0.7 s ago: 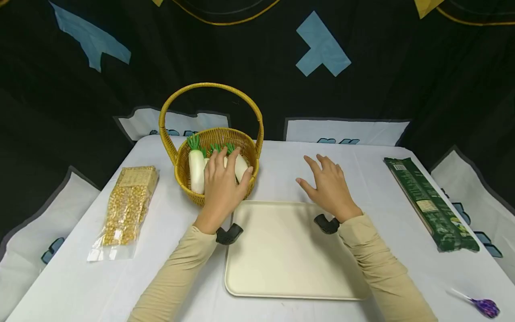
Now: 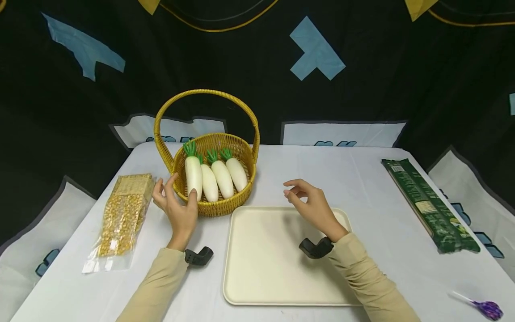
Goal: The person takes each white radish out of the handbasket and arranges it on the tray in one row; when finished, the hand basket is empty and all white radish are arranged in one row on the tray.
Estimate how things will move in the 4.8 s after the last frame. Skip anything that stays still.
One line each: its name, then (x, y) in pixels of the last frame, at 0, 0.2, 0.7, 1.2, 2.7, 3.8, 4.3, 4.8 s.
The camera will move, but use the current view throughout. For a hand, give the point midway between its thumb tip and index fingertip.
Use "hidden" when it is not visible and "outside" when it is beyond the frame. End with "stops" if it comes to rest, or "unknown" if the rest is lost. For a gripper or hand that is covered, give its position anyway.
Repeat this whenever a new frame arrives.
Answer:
white radish with green top: (237, 174) (237, 174) (237, 174) (237, 174) (237, 174) (232, 171) (227, 168) (225, 165)
right hand: (277, 188) (272, 195) (250, 194) (233, 153) (218, 159) (218, 170) (216, 164) (217, 163)

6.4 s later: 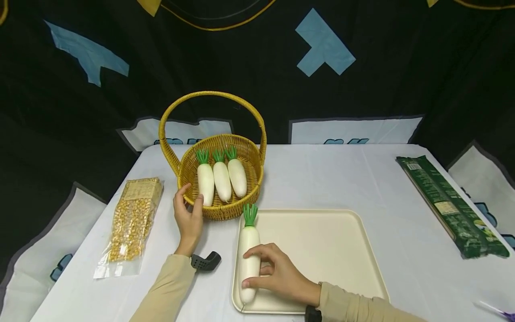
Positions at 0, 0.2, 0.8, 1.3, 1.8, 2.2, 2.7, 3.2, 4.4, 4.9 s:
right hand: (237, 270) (234, 271) (234, 269) (239, 260) (263, 221) (251, 168) (236, 139) (227, 155) (223, 167) (221, 168)

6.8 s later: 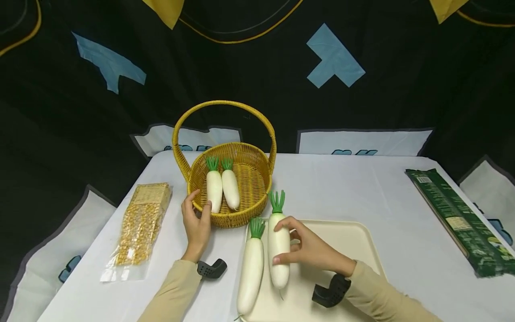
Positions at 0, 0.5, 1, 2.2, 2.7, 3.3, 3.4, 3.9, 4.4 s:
white radish with green top: (279, 249) (295, 277) (294, 278) (287, 278) stops
right hand: (268, 243) (280, 271) (278, 266) (279, 262) (284, 252) (288, 233) (282, 224) (251, 167) (233, 157)

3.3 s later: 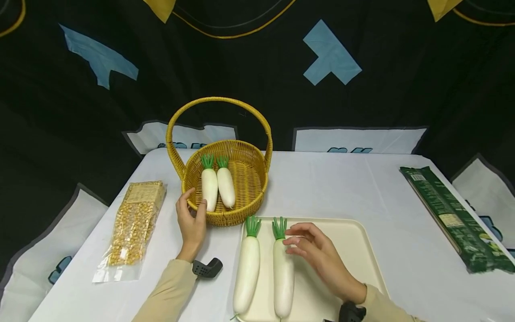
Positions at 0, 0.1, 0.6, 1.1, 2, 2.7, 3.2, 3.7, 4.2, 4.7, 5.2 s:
white radish with green top: (226, 187) (226, 187) (226, 187) (226, 187) (225, 186) (225, 185) (217, 180) (240, 185) (308, 227) (328, 265) (327, 275)
right hand: (284, 231) (278, 222) (247, 165) (229, 155) (221, 180) (216, 180) (210, 173) (236, 180) (298, 229) (316, 267) (316, 275)

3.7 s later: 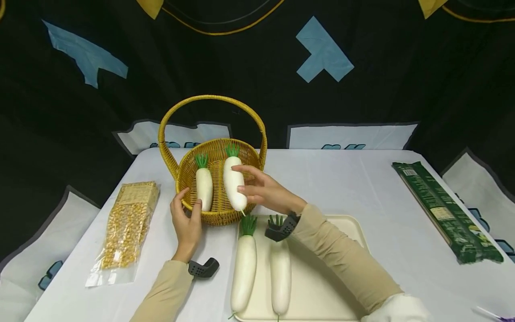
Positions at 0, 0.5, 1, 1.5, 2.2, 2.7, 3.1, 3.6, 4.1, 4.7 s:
white radish with green top: (235, 183) (304, 224) (324, 261) (323, 271) stops
right hand: (231, 179) (294, 226) (313, 264) (312, 271) (310, 264) (312, 251) (317, 231) (268, 221) (227, 159) (206, 153)

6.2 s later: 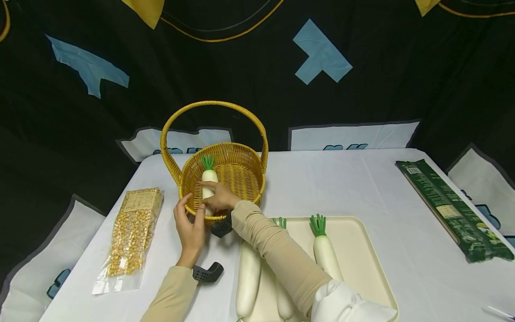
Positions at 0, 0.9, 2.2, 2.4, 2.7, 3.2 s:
white radish with green top: (209, 188) (223, 175) (370, 259) (377, 272) stops
right hand: (197, 191) (212, 171) (356, 254) (362, 266) (360, 269) (356, 267)

